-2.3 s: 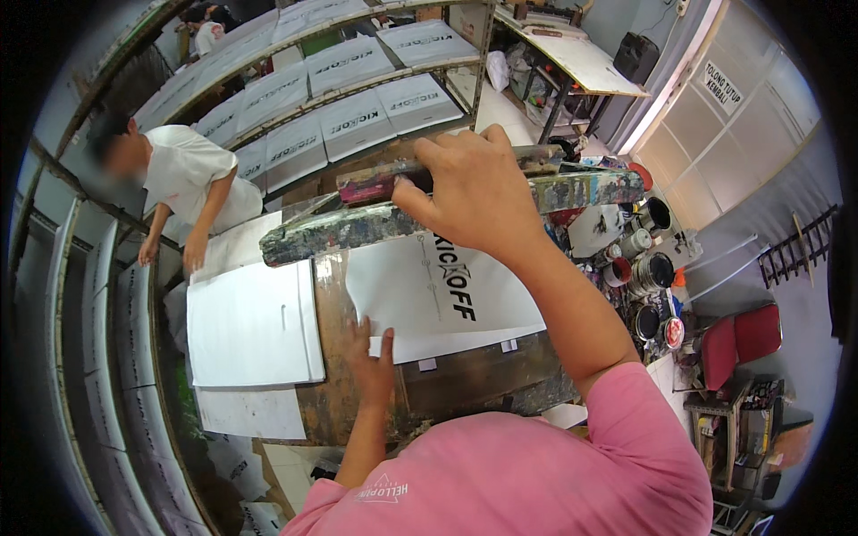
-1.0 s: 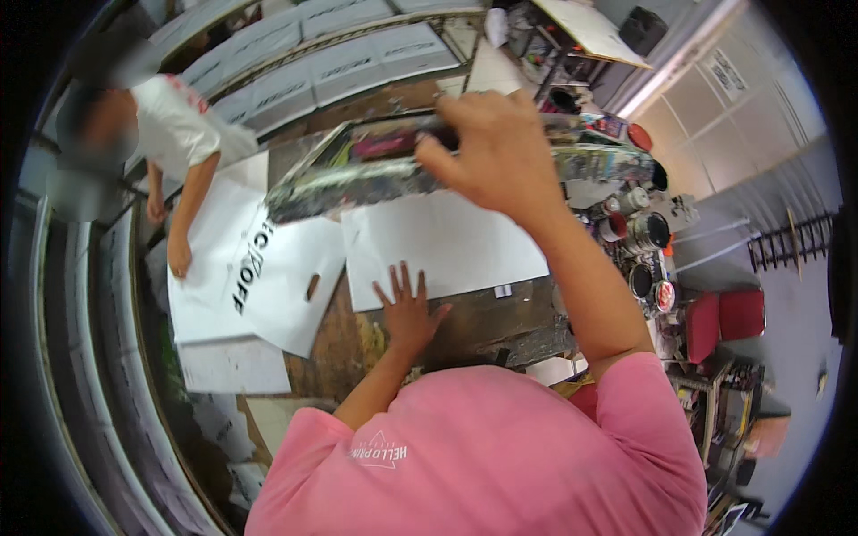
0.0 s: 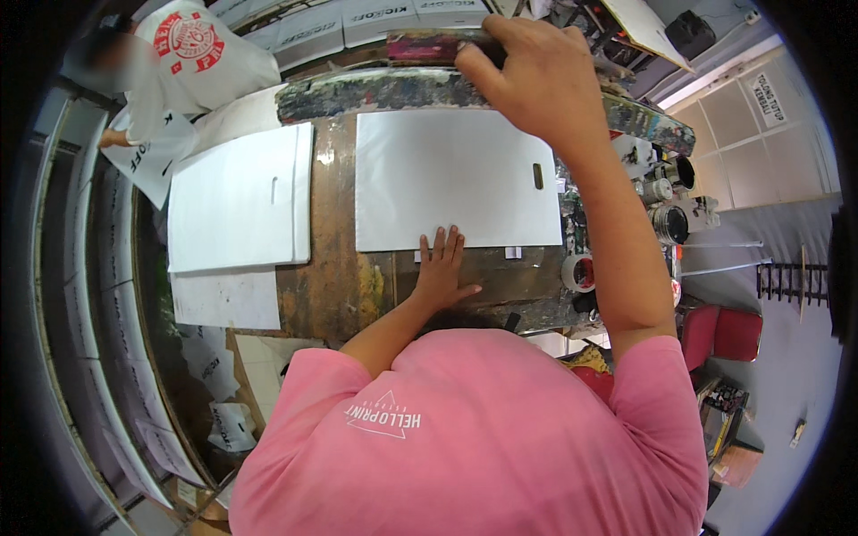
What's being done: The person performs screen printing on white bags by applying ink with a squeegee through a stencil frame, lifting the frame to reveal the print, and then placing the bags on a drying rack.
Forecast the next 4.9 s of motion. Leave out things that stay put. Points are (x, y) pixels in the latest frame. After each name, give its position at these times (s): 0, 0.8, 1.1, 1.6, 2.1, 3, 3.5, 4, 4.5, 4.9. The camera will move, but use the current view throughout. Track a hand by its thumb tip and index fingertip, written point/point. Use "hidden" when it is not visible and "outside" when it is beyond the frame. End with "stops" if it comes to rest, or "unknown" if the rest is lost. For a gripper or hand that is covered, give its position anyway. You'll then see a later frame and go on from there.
paint-stained screen printing frame: (476, 88) (476, 81) (478, 76) (468, 164) (461, 171) (461, 171) (489, 145) (508, 95) (487, 55) (482, 77)
wooden squeegee: (489, 51) (485, 44) (487, 39) (484, 227) (462, 245) (450, 130) (493, 167) (508, 67) (496, 13) (502, 34)
white plastic bag: (456, 181) (455, 180) (457, 182) hidden hidden hidden (462, 237) (462, 237) (495, 150) (378, 180)
left hand: (476, 285)/(459, 238) (435, 285)/(408, 233) (437, 284)/(409, 232) (296, 264)/(365, 254) (344, 268)/(380, 281) (333, 283)/(370, 289) (260, 247)/(341, 204) (416, 266)/(381, 232) (389, 197)/(378, 178) (275, 250)/(262, 234)
right hand: (466, 54)/(492, 34) (474, 39)/(509, 54) (470, 32)/(509, 44) (461, 239)/(472, 218) (444, 261)/(445, 236) (427, 139)/(439, 129) (461, 174)/(481, 150) (461, 47)/(490, 55) outside/(494, 14) (463, 26)/(495, 30)

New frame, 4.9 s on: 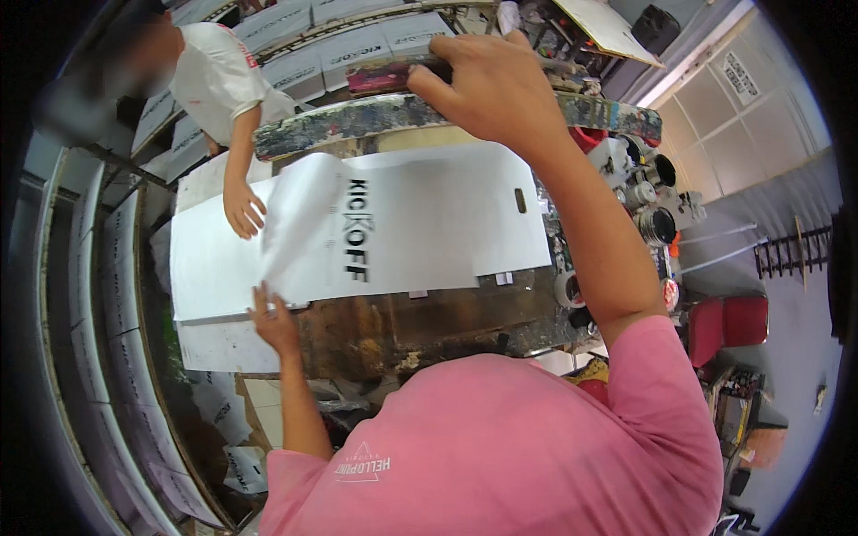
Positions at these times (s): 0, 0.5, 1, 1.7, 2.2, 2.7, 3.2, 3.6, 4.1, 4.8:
paint-stained screen printing frame: (449, 114) (460, 107) (455, 106) (436, 93) (438, 91) (443, 93) (451, 208) (445, 209) (445, 209) (452, 197)
wooden squeegee: (456, 74) (461, 71) (454, 53) (442, 51) (442, 48) (376, 51) (469, 275) (454, 271) (423, 128) (470, 255)
white plastic bag: (362, 225) (253, 220) (253, 220) hidden hidden hidden hidden hidden hidden hidden
white plastic bag: (489, 212) (447, 216) (456, 223) (453, 227) (451, 224) stops
left hand: (275, 297)/(261, 282) (466, 271)/(466, 251) (458, 155)/(449, 129) (465, 148)/(456, 121) (468, 147)/(459, 120) (453, 204)/(437, 184) (324, 306)/(381, 302) (350, 309)/(388, 321) (347, 318)/(384, 327) (311, 312)/(374, 296)
right hand: (418, 73)/(450, 70) (414, 73)/(446, 68) (408, 64)/(439, 57) (416, 37)/(462, 60) (411, 25)/(471, 55) (406, 29)/(455, 38) (449, 288)/(454, 263) (439, 290)/(436, 264) (400, 136)/(410, 128) (441, 266)/(453, 242)

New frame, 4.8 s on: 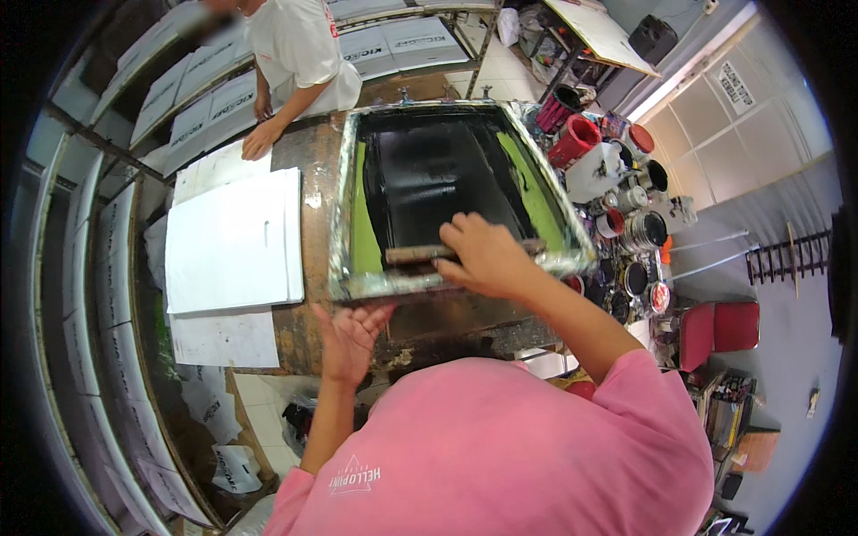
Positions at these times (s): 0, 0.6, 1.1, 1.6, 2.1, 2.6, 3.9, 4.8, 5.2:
paint-stained screen printing frame: (449, 194) (452, 124) (445, 93) (456, 115) (443, 200) (438, 209) (454, 159) (456, 113) (453, 129)
wooden squeegee: (465, 251) (462, 92) (457, 52) (463, 79) (457, 290) (433, 202) (463, 153) (458, 74) (463, 96)
white plastic bag: (443, 217) (443, 217) (441, 203) (302, 235) (242, 177) (242, 177) hidden hidden hidden
white plastic bag: hidden hidden (445, 231) (445, 231) (445, 231) (445, 231) (445, 231) (444, 197) (307, 244)
left hand: (307, 304)/(370, 291) (406, 294)/(367, 271) (362, 239)/(346, 228) (224, 283)/(200, 281) (337, 301)/(384, 303) (350, 311)/(384, 320) (381, 251)/(360, 217) (371, 253)/(344, 240) (273, 290)/(242, 294)
right hand: (437, 260)/(449, 238) (419, 92)/(446, 83) (416, 45)/(446, 47) (422, 79)/(446, 57) (438, 305)/(442, 286) (418, 220)/(414, 194) (426, 160)/(449, 147) (412, 70)/(442, 69) (418, 102)/(446, 96)

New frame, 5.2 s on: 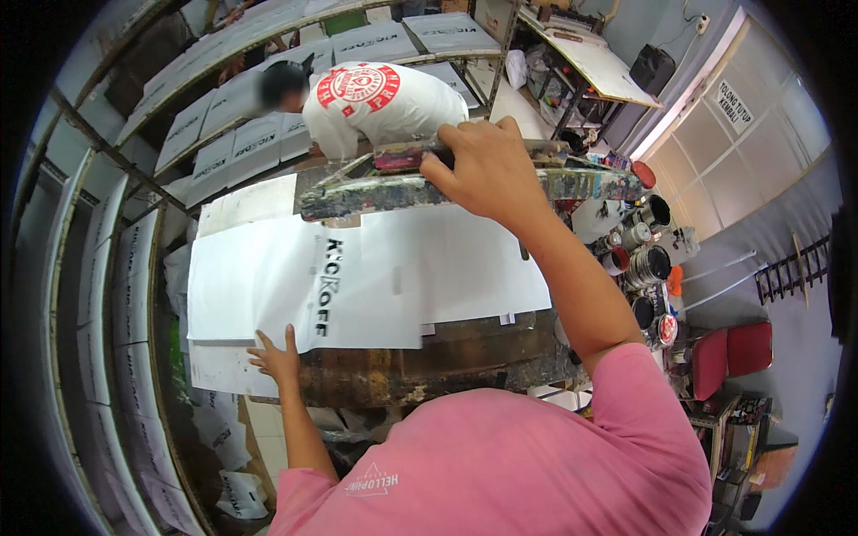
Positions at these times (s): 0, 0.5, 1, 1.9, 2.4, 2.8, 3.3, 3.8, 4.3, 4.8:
paint-stained screen printing frame: (463, 181) (462, 230) (454, 246) (454, 246) (470, 209) (463, 177) (458, 150) (468, 165) (456, 235) (453, 248)
wooden squeegee: (469, 153) (474, 276) (459, 310) (456, 250) (477, 204) (471, 153) (462, 112) (470, 136) (488, 294) (467, 307)
white plastic bag: (328, 284) (324, 139) (324, 139) (324, 139) (324, 139) (324, 139) hidden hidden hidden hidden
white plastic bag: (463, 265) (463, 265) (463, 265) (463, 265) (463, 265) (463, 265) (446, 238) (304, 281) (281, 274) (281, 274)
left hand: (294, 325)/(263, 327) (324, 317)/(378, 294) (365, 347)/(398, 355) (357, 346)/(394, 350) (359, 296)/(376, 261) (426, 333)/(390, 307) (380, 300)/(366, 285) (238, 320)/(219, 316) (356, 331)/(404, 317) (376, 343)/(412, 350)
right hand: (429, 160)/(454, 153) (446, 293)/(459, 271) (447, 320)/(442, 298) (437, 261)/(445, 247) (444, 217)/(461, 199) (438, 160)/(461, 149) (437, 113)/(456, 109) (439, 141)/(458, 134) (467, 305)/(468, 274) (453, 322)/(452, 300)

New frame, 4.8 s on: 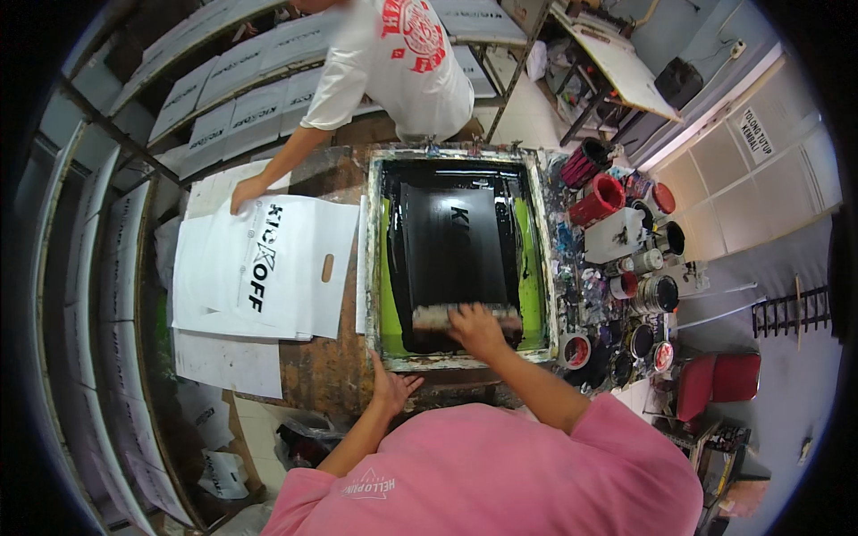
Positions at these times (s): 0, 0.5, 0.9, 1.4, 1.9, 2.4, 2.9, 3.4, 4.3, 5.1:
paint-stained screen printing frame: (459, 255) (459, 255) (459, 255) (476, 246) (491, 210) (489, 197) (492, 202) (482, 204) (464, 259) (457, 257)
wooden squeegee: (466, 318) (448, 175) (453, 236) (492, 292) (505, 196) (511, 179) (511, 186) (512, 197) (473, 340) (452, 199)
white plastic bag: (460, 289) (460, 289) (460, 289) (460, 289) (460, 289) (470, 289) (455, 299) (389, 381) (49, 178) (49, 178)
left hand: (368, 348)/(404, 354) (365, 358)/(397, 361) (362, 358)/(397, 357) (318, 345)/(392, 327) (421, 340)/(390, 310) (434, 340)/(398, 313) (378, 329)/(345, 308) (369, 313)/(364, 273) (369, 349)/(408, 347) (370, 355)/(402, 361)
right hand: (449, 332)/(451, 309) (427, 185)/(435, 175) (432, 249)/(439, 234) (459, 307)/(476, 283) (470, 192)/(492, 178) (472, 177)/(493, 164) (473, 186)/(494, 173) (472, 201)/(497, 190) (457, 356)/(459, 335) (434, 209)/(439, 196)

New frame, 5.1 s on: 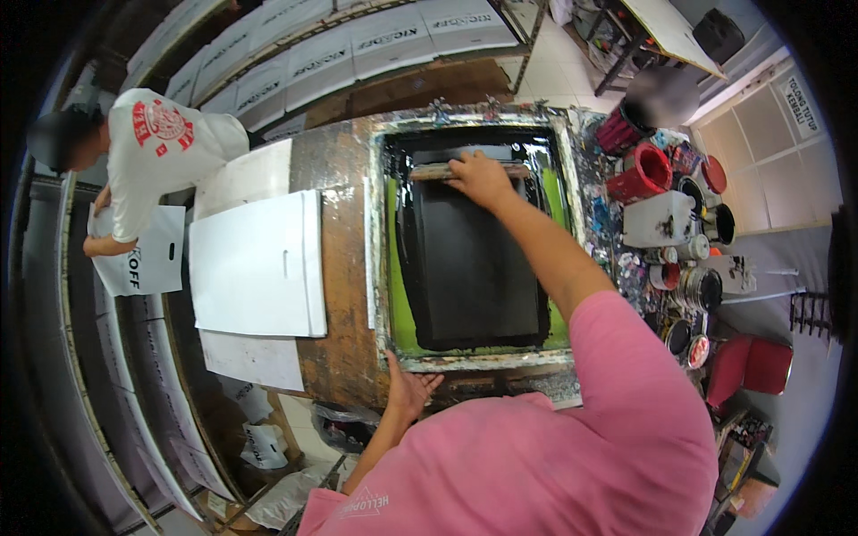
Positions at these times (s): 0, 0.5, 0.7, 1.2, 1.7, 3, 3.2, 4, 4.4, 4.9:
paint-stained screen printing frame: (476, 239) (476, 239) (484, 239) (497, 203) (494, 181) (510, 177) (509, 173) (479, 187) (478, 210) (475, 245)
wooden squeegee: (469, 172) (475, 206) (494, 303) (517, 247) (520, 198) (472, 226) (495, 226) (503, 241) (498, 279) (484, 338)
left hand: (385, 349)/(422, 349) (382, 360)/(418, 353) (381, 363)/(416, 348) (398, 326)/(397, 265) (448, 332)/(406, 299) (344, 407)/(339, 407) (386, 432)/(383, 436) (401, 453)/(394, 453) (289, 364)/(352, 302) (367, 339)/(408, 338)
right hand: (449, 184)/(455, 168) (452, 219)/(463, 203) (467, 312)/(483, 292) (464, 261)/(500, 232) (462, 217)/(505, 181) (477, 235)/(516, 208) (472, 234)/(510, 202) (437, 256)/(476, 211) (447, 296)/(480, 239) (464, 349)/(466, 329)

